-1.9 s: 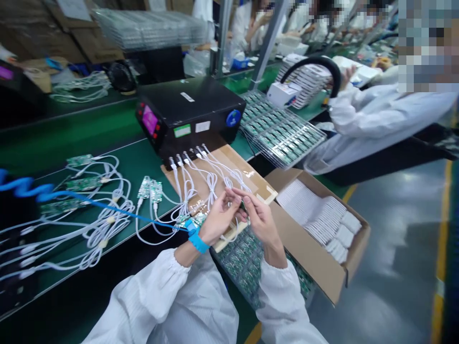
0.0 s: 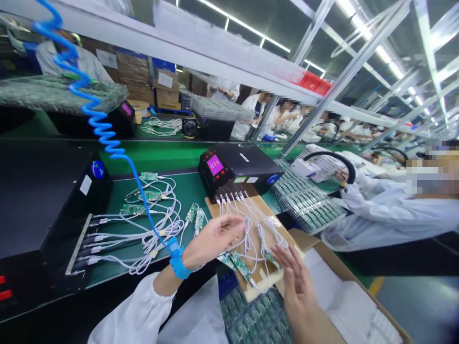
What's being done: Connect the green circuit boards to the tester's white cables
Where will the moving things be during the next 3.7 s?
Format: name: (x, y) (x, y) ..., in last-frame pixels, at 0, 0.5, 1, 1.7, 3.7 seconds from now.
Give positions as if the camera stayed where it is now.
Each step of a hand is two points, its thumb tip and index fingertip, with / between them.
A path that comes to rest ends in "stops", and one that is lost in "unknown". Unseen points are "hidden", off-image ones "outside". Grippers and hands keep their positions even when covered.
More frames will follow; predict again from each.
left hand: (246, 225)/(245, 221) (209, 294)/(219, 275) (217, 299)/(223, 287) (222, 298)/(226, 286) (228, 286)/(226, 279)
right hand: (285, 268)/(284, 245) (224, 299)/(255, 262) (212, 305)/(254, 273) (219, 292)/(277, 294) (206, 288)/(238, 266)

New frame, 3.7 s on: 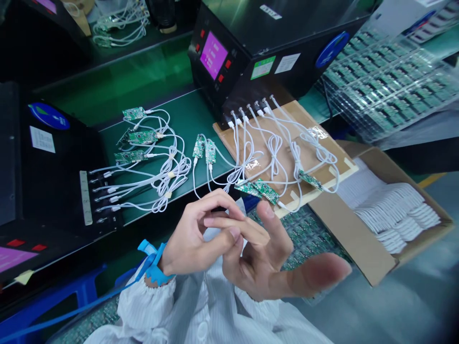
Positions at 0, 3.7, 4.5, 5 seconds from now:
left hand: (245, 232)/(243, 221) (236, 226)/(229, 218) (200, 203)/(196, 207) unknown
right hand: (218, 230)/(259, 215) (240, 215)/(260, 181) (187, 230)/(172, 203) unknown

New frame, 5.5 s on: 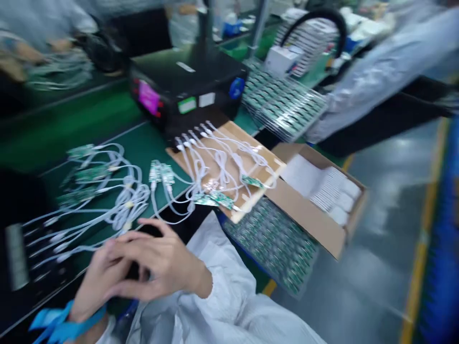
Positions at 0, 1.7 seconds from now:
left hand: (146, 243)/(149, 246) (173, 223)/(175, 235)
right hand: (101, 292)/(103, 253) (121, 282)/(141, 220)

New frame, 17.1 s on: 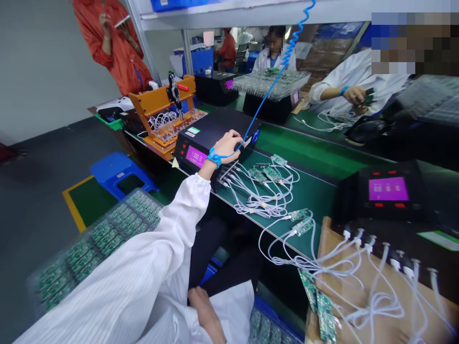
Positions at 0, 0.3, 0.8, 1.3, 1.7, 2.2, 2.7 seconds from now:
right hand: (191, 306)/(186, 303) (197, 295)/(193, 288) (212, 270)/(211, 273) (214, 285)/(211, 287) (200, 278)/(196, 278) (223, 245)/(238, 241) (236, 242)/(247, 242)

